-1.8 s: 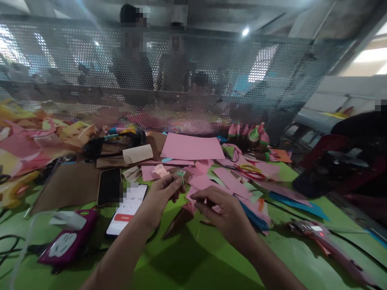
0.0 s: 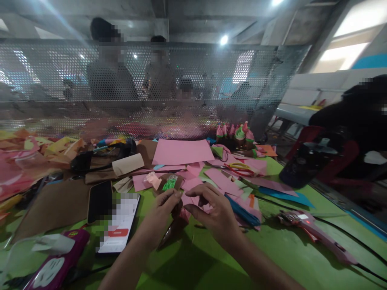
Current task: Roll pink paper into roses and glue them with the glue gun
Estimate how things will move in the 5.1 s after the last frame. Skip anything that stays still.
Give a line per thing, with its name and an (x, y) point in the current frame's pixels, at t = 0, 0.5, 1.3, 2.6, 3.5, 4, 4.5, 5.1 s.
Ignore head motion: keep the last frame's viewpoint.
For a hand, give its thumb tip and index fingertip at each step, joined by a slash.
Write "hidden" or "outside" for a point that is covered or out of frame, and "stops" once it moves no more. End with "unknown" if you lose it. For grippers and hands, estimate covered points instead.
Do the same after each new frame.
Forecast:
left hand: (182, 191)/(179, 206) (184, 193)/(185, 192) (184, 191)/(185, 192) (175, 182)/(176, 195) (180, 189)/(179, 182) (175, 186)/(175, 190) (183, 192)/(181, 184) (183, 192)/(183, 189)
right hand: (188, 203)/(186, 196) (190, 201)/(188, 196) (191, 198)/(189, 196) (191, 196)/(189, 194) (193, 195)/(189, 195) (192, 196)/(189, 196) (189, 200)/(186, 195) (186, 203)/(185, 200)

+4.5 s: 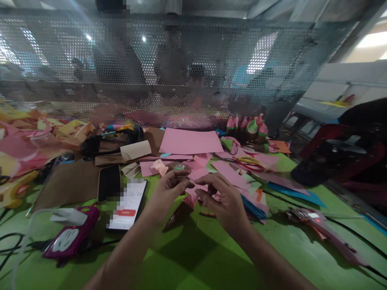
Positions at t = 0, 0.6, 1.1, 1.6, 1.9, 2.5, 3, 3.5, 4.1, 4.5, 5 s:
pink paper swirl on brown cone: (184, 208) (184, 208) (185, 209) (188, 189) (192, 188) (200, 190) (200, 197) stops
small green bead: hidden hidden (204, 183) (211, 176) (207, 180) (208, 179) stops
left hand: (192, 181)/(190, 174) (193, 181)/(192, 179) (186, 217)/(178, 210) (189, 199)/(182, 188) (202, 203)/(194, 184) (205, 195)/(205, 186) (204, 205)/(204, 192) stops
right hand: (198, 189)/(195, 184) (195, 192)/(194, 189) (204, 186)/(203, 182) (211, 178)/(209, 175) (206, 180)/(203, 175) (208, 181)/(205, 175) (212, 177)/(211, 171) (211, 179)/(209, 174) (210, 179)/(208, 178) (209, 180)/(208, 181) (212, 178)/(210, 172)

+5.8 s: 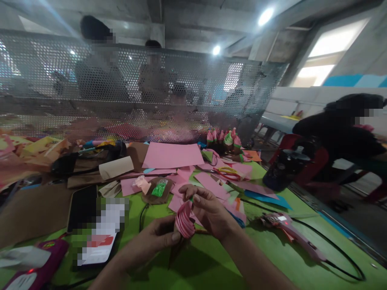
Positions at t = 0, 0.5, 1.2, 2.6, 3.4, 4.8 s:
small green bead: (192, 199) (189, 195) (189, 196) (187, 195) (186, 193) (186, 196)
left hand: (184, 236)/(193, 227) (183, 231)/(191, 219) (183, 231)/(190, 218) (181, 231)/(189, 222) (181, 231)/(188, 215) (183, 234)/(189, 221)
right hand: (194, 198)/(190, 199) (189, 200)/(188, 187) (193, 195)/(187, 187) (191, 195)/(183, 192) (186, 196)/(187, 193) (187, 198)/(184, 194)

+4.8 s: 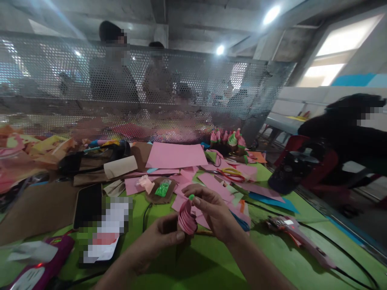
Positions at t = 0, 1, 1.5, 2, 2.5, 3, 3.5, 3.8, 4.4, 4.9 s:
left hand: (188, 235)/(194, 222) (187, 231)/(193, 224) (182, 229)/(195, 227) (182, 229)/(194, 236) (181, 229)/(193, 231) (183, 230)/(193, 224) (188, 231)/(194, 212) (188, 230)/(192, 213) (187, 227)/(192, 225) (187, 228)/(194, 220)
right hand: (193, 199)/(189, 195) (194, 194)/(191, 188) (192, 199)/(191, 189) (194, 197)/(191, 185) (194, 196)/(192, 187) (190, 197)/(190, 191) (190, 196)/(191, 196) (189, 197)/(190, 196) (190, 196)/(186, 193) (193, 194)/(187, 188)

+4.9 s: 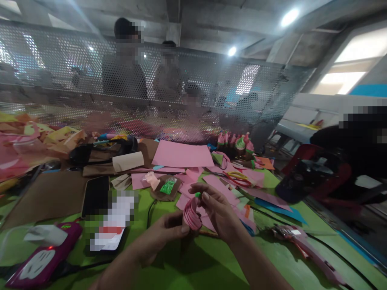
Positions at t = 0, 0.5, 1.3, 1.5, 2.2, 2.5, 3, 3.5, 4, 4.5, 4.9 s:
left hand: (193, 228)/(199, 220) (194, 230)/(196, 208) (194, 230)/(197, 213) (193, 228)/(196, 213) (194, 229)/(197, 213) (195, 231)/(198, 212) (189, 234)/(200, 231) (192, 236)/(202, 236) (190, 228)/(196, 214) (194, 231)/(197, 212) (194, 230)/(197, 210)
right hand: (200, 194)/(194, 188) (195, 197)/(197, 195) (195, 197)/(197, 198) (194, 198)/(194, 196) (195, 197)/(196, 197) (195, 197)/(197, 200) (202, 203)/(191, 196) (201, 204)/(196, 200) (199, 201)/(193, 188) (195, 198)/(198, 198) (194, 198)/(195, 196)

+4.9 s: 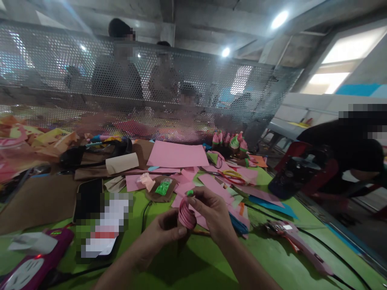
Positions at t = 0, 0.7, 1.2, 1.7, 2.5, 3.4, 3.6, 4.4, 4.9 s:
pink paper swirl on brown cone: (186, 219) (187, 222) (178, 205) (178, 210) (177, 214) (180, 211) (181, 210) (178, 206) (178, 206)
left hand: (188, 230)/(192, 210) (185, 232)/(195, 225) (178, 209)/(180, 201) (184, 209)/(180, 209) (178, 211)/(174, 213) (188, 221)/(182, 208) (186, 220)/(182, 206) (184, 214)/(177, 203) (184, 215)/(177, 204)
right hand: (188, 198)/(189, 195) (190, 200)/(189, 196) (197, 188)/(194, 187) (204, 186)/(201, 184) (206, 185)/(202, 183) (186, 208)/(185, 208) (187, 208)/(186, 207) (186, 207)/(184, 207) (188, 207)/(187, 208)

